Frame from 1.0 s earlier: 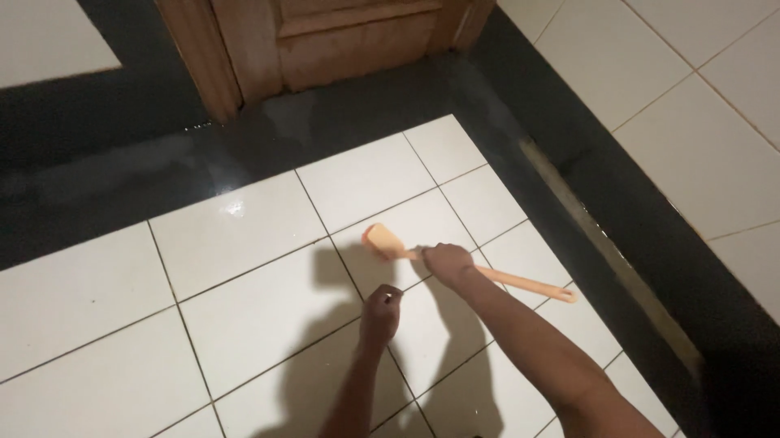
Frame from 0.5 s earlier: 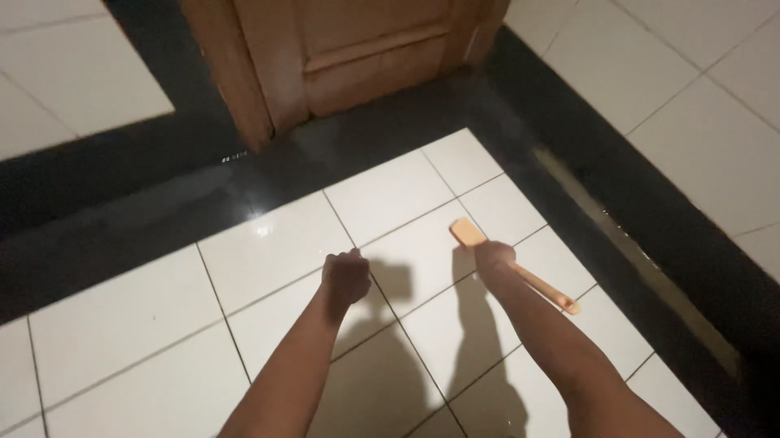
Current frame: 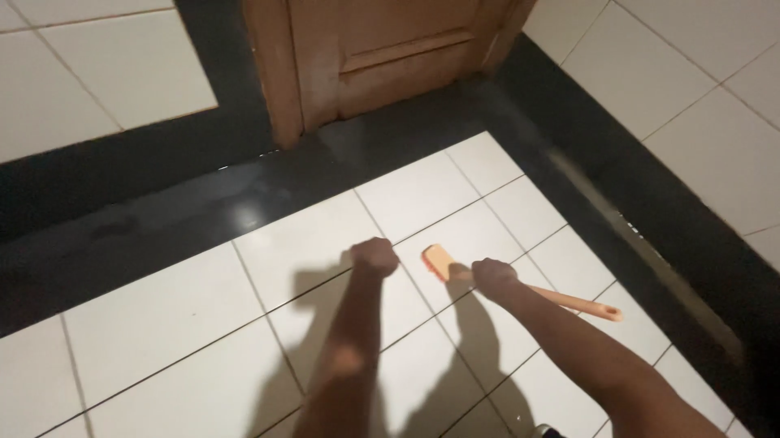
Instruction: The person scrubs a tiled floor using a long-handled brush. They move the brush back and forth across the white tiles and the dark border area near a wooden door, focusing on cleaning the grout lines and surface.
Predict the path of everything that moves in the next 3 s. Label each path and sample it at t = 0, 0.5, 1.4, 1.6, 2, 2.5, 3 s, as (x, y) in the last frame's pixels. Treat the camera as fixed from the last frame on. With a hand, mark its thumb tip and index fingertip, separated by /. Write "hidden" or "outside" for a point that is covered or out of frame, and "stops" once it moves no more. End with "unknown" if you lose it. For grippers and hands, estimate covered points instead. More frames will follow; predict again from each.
orange long-handled scrub brush: (520, 286) (525, 292) (577, 231) (574, 219) (591, 209) (543, 228) (607, 244)
left hand: (390, 257)/(384, 261) (417, 266)/(409, 267) (440, 262)/(431, 261) (460, 260)/(453, 258) (486, 255)/(482, 258) (488, 261)/(486, 262) (492, 259)/(489, 264)
right hand: (485, 280)/(487, 283) (477, 284)/(484, 285) (544, 223)/(546, 229) (543, 210)/(546, 216) (554, 194)/(561, 194) (509, 219)/(514, 230) (562, 229)/(567, 235)

